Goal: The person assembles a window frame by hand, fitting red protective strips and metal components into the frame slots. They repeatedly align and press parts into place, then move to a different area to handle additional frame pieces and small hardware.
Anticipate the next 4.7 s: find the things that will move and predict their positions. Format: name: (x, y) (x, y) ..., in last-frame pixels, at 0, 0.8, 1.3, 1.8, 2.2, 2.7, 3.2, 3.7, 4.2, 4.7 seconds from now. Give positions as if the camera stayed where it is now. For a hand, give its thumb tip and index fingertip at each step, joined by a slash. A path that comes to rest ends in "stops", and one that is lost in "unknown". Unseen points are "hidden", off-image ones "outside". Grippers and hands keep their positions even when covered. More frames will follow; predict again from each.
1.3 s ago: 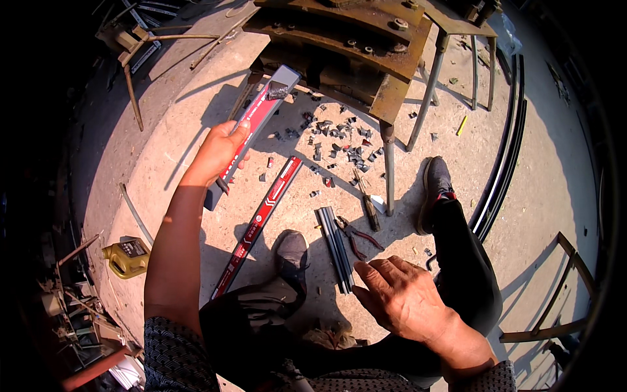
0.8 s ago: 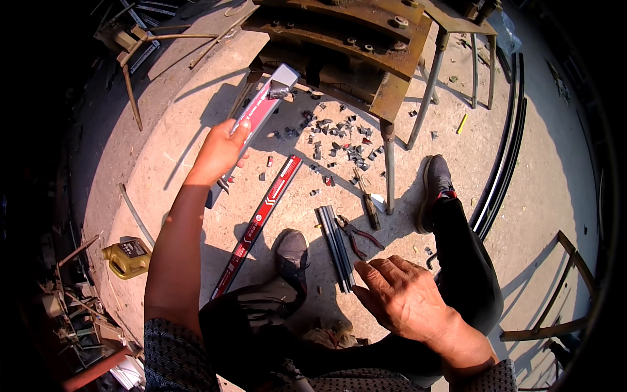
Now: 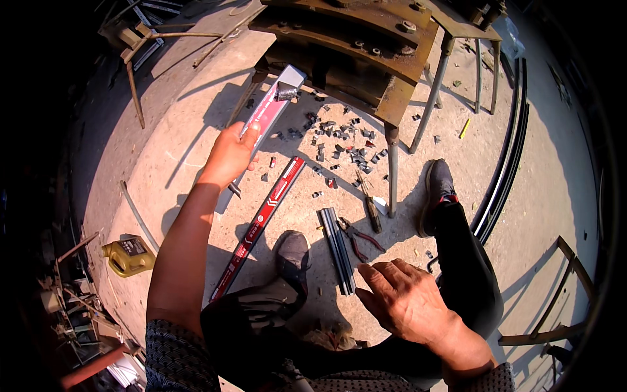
grey aluminium frame profile with red protective film: (255, 133) (251, 136) (253, 134) (255, 133) (256, 133) (255, 127) (258, 128) (266, 124) (273, 126) (277, 124)
left hand: (260, 123)/(261, 135) (260, 120)/(260, 138) (258, 124)/(260, 141) (260, 124)/(262, 141) (261, 124)/(262, 143) (256, 123)/(257, 141) (261, 124)/(259, 141) (272, 115)/(272, 132) (281, 107)/(280, 125) (281, 123)/(274, 137)
right hand: (364, 294)/(367, 269) (318, 224)/(325, 217) (271, 106)/(272, 125) (260, 104)/(268, 118) (263, 103)/(268, 119) (257, 101)/(263, 120) (260, 99)/(265, 119) (270, 93)/(276, 110) (343, 145)/(345, 155) (393, 56)/(404, 61)

